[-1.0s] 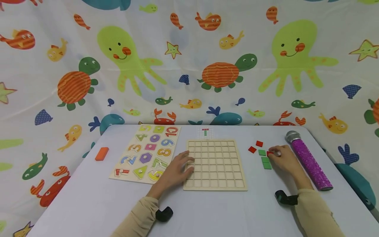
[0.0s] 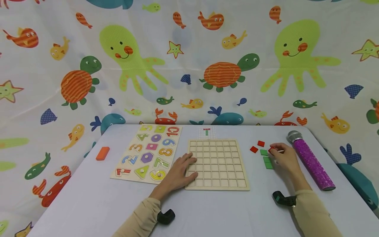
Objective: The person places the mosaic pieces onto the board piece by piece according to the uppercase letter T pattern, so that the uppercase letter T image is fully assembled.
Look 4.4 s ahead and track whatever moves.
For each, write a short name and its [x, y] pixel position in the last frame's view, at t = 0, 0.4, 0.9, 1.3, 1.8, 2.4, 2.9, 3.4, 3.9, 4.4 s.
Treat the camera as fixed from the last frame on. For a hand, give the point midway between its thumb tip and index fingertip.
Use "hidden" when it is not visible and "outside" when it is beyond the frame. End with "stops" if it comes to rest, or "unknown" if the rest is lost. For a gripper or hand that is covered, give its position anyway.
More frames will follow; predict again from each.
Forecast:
red square mosaic tile: [272, 149] [264, 147] [251, 146] [243, 145] [234, 145] [224, 145] [216, 146] [209, 147] stops
right hand: [269, 148] [263, 145] [251, 144] [244, 144] [234, 144] [224, 144] [215, 145] [209, 145] [206, 146] [205, 147]

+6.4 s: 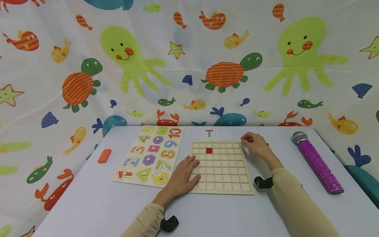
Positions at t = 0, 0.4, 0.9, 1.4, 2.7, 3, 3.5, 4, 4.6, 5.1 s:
red square mosaic tile: [267, 144] [266, 144] [264, 145] [264, 144] [253, 141] [247, 143] [241, 144] [234, 145] [225, 148] [220, 150]
right hand: [240, 140] [250, 140] [262, 141] [263, 144] [251, 141] [246, 141] [240, 142] [234, 143] [225, 146] [219, 148]

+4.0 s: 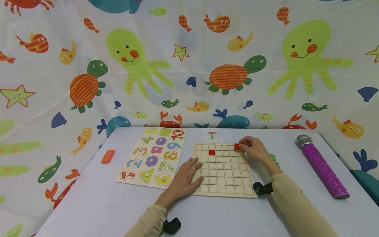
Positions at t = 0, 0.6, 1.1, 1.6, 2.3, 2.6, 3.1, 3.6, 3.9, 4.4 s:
red square mosaic tile: [237, 147] [229, 150] [223, 152] [220, 152] stops
right hand: [237, 145] [228, 148] [222, 150] [219, 150] [219, 150] [233, 149] [252, 150] [252, 154] stops

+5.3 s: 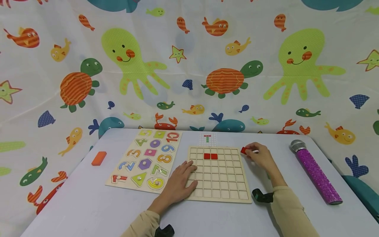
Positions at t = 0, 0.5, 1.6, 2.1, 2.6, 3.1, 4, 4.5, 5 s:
red square mosaic tile: [244, 151] [237, 151] [225, 155] [223, 156] stops
right hand: [244, 150] [238, 150] [226, 153] [223, 155] [221, 156] [221, 156] [245, 151] [259, 163] [267, 179]

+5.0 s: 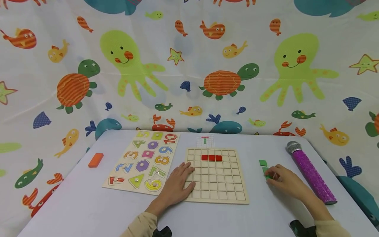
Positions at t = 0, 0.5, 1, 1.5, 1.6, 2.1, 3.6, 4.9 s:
green square mosaic tile: [268, 177] [269, 178] [269, 179] [270, 180] [270, 180] [264, 176] [235, 167] [221, 163]
right hand: [264, 180] [267, 180] [268, 181] [267, 183] [267, 183] [260, 177] [234, 166] [219, 161]

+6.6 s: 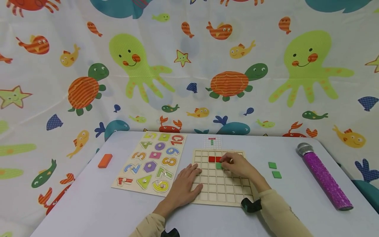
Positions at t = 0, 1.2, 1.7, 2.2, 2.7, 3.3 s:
right hand: [218, 164] [255, 170] [271, 176] [278, 176] stops

